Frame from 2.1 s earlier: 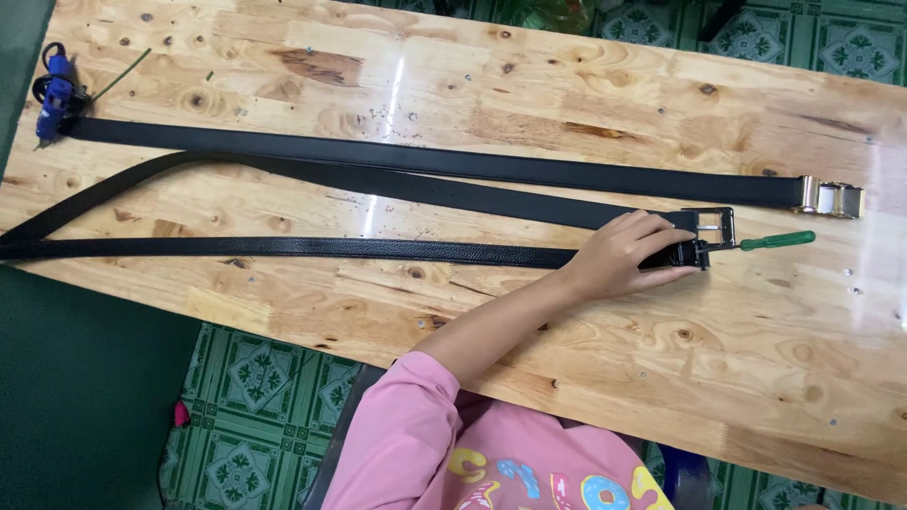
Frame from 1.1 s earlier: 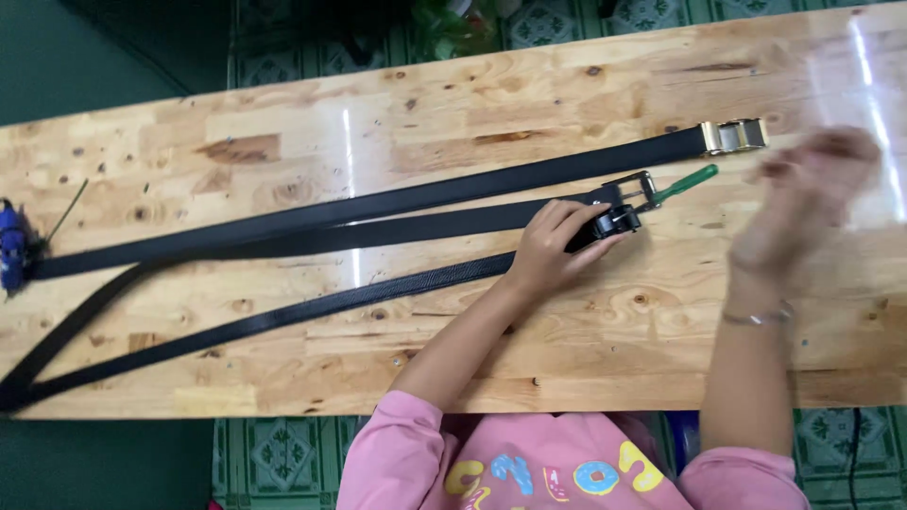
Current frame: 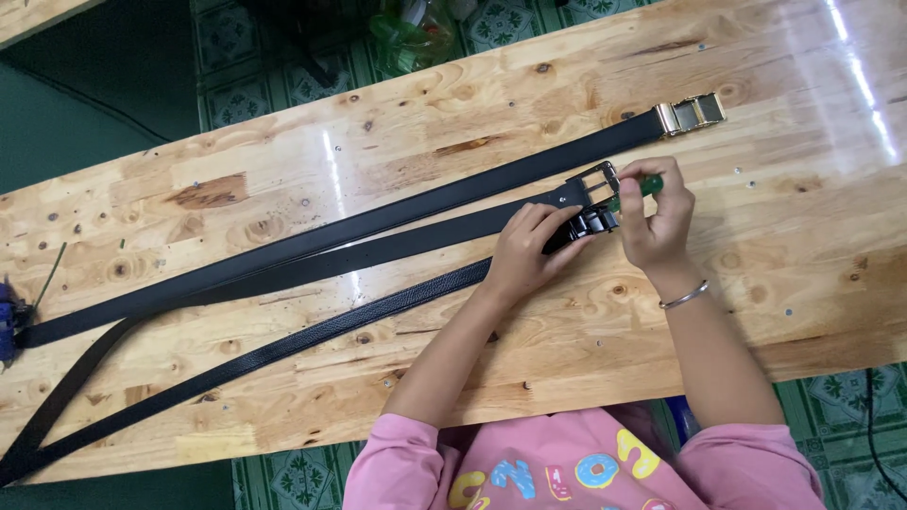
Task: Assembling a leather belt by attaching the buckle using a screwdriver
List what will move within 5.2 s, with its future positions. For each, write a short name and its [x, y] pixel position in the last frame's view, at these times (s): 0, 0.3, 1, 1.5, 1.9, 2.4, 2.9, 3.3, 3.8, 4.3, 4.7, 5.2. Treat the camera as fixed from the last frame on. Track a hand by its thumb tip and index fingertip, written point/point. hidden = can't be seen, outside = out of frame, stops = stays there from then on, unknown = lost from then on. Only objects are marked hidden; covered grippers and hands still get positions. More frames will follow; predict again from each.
green-handled screwdriver: [618, 200] [624, 201] [548, 245] [650, 185] [674, 177] [676, 184] [617, 191] [613, 203] hidden hidden hidden [593, 206]
narrow textured black belt with black buckle: [320, 331] [320, 332] [323, 330] [333, 328] [340, 322] [353, 319] [345, 325] [337, 329] [341, 326] [336, 328] [328, 329] [322, 333]
left hand: [588, 237]/[580, 208] [590, 239]/[582, 210] [576, 253]/[569, 241] [597, 245]/[602, 219] [599, 247]/[595, 225] [603, 245]/[593, 223] [588, 232]/[578, 207] [583, 231]/[571, 214] [583, 233]/[561, 232] [572, 232]/[553, 204] [569, 225]/[543, 199] [570, 224]/[547, 214]
right hand: [631, 175]/[624, 174] [616, 195]/[603, 191] [535, 246]/[544, 223] [687, 149]/[679, 161] [730, 137]/[704, 154] [718, 134]/[698, 160] [585, 193]/[583, 199] [572, 222]/[578, 213] [562, 225]/[579, 217] [558, 250]/[561, 200] [545, 233]/[553, 203] [550, 214]/[562, 195]

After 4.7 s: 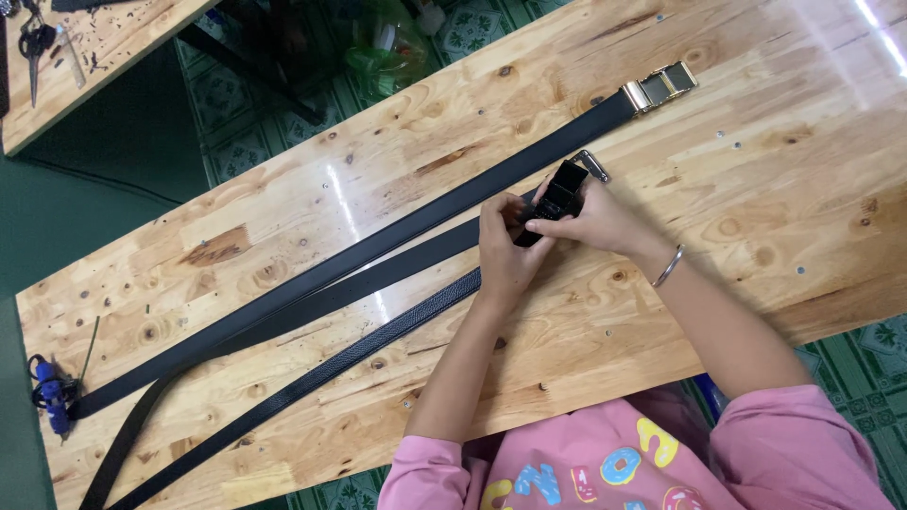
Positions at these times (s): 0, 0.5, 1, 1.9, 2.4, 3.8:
green-handled screwdriver: hidden [574, 198] [576, 196] [580, 192] [579, 191] [587, 182]
right hand: [531, 232]/[534, 201] [531, 213]/[540, 193] [534, 204]/[538, 194] [548, 204]/[557, 208] [545, 204]/[554, 209] [554, 194]/[559, 190]

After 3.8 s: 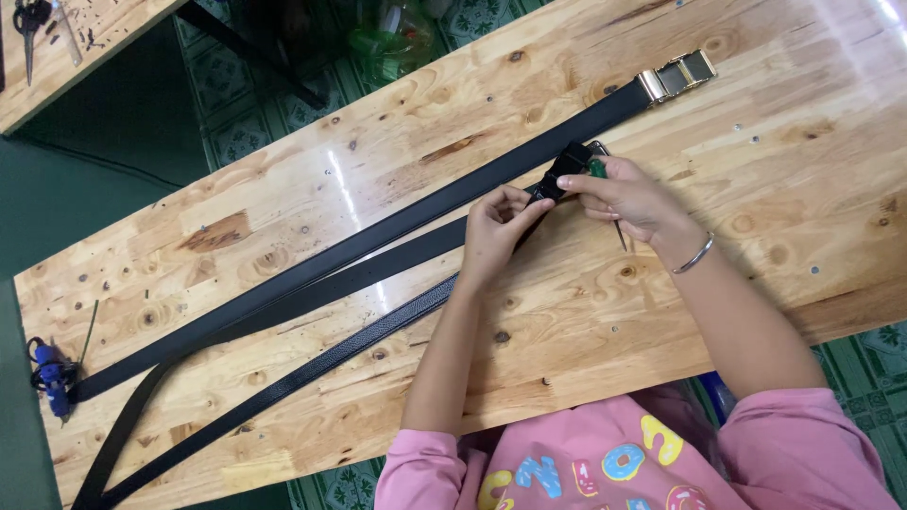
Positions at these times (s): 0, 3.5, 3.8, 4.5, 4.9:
green-handled screwdriver: [599, 173] [753, 72] [747, 74] [624, 175] [597, 175]
narrow textured black belt with black buckle: [335, 356] [436, 317] [436, 317] [349, 348] [339, 351]
right hand: [564, 185]/[570, 180] [799, 64]/[785, 59] [793, 60]/[781, 59] [650, 168]/[634, 158] [601, 174]/[597, 164]

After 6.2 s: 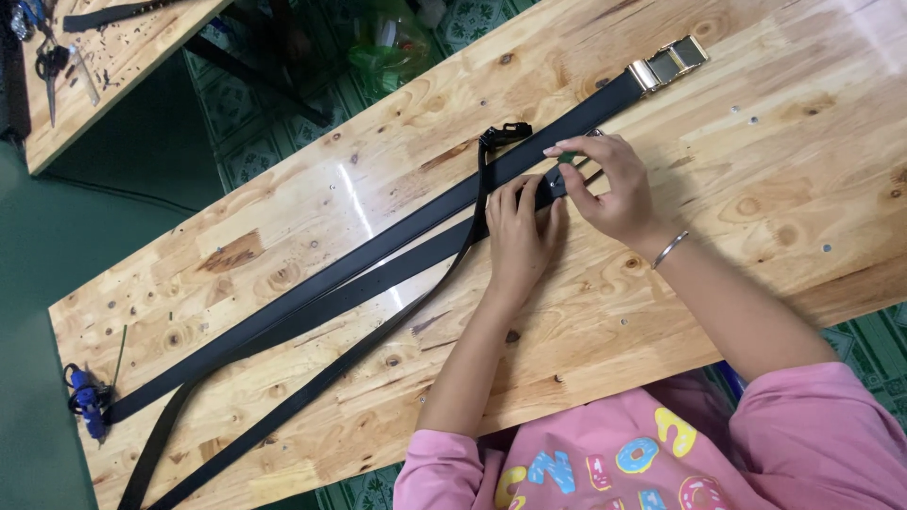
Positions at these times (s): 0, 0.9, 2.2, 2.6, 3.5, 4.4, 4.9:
black belt with silver pin buckle: [347, 296] [343, 291] [308, 313] [295, 324] [301, 320] stops
right hand: [558, 163]/[560, 144] [568, 158]/[564, 136] [573, 160]/[554, 124] [571, 156]/[560, 124] [578, 154]/[568, 114] [581, 149]/[565, 116] [570, 160]/[561, 127]

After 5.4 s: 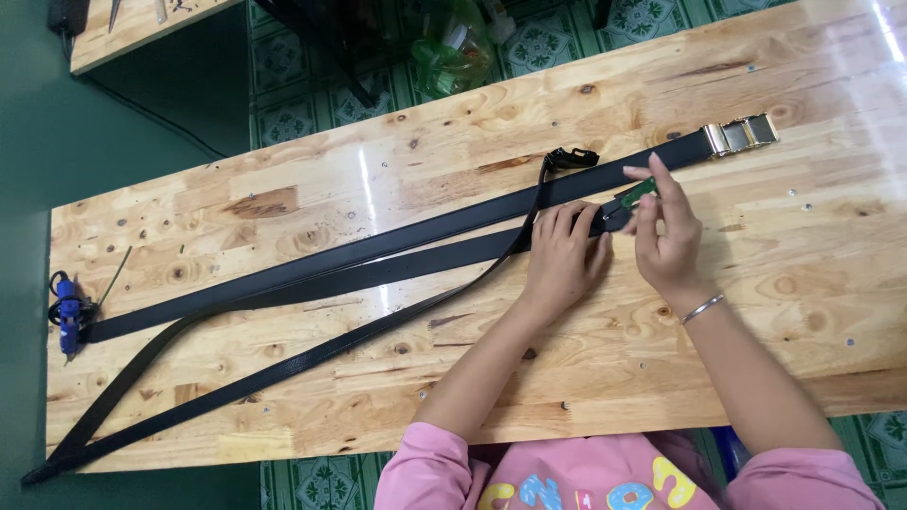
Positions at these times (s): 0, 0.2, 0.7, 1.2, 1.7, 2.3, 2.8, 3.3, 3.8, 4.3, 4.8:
right hand: [648, 198]/[651, 159] [633, 201]/[639, 173] [647, 195]/[646, 170] [654, 195]/[646, 166] [650, 196]/[647, 165] [636, 199]/[636, 181] stops

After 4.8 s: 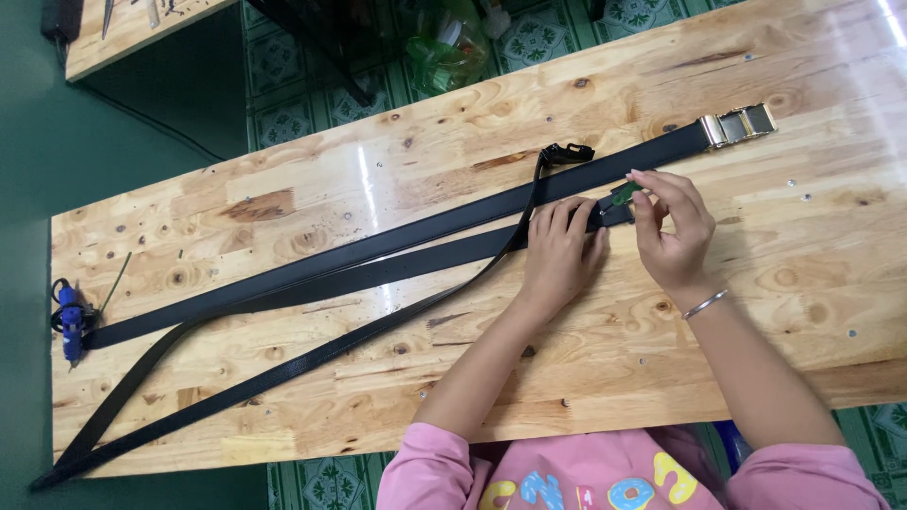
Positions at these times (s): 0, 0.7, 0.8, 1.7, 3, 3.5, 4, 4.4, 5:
right hand: [638, 188]/[634, 176] [634, 190]/[644, 182] [638, 189]/[658, 181] [638, 192]/[644, 178] [636, 192]/[636, 172] [643, 195]/[631, 169] [641, 191]/[634, 161] [637, 189]/[630, 172] [630, 199]/[622, 181]

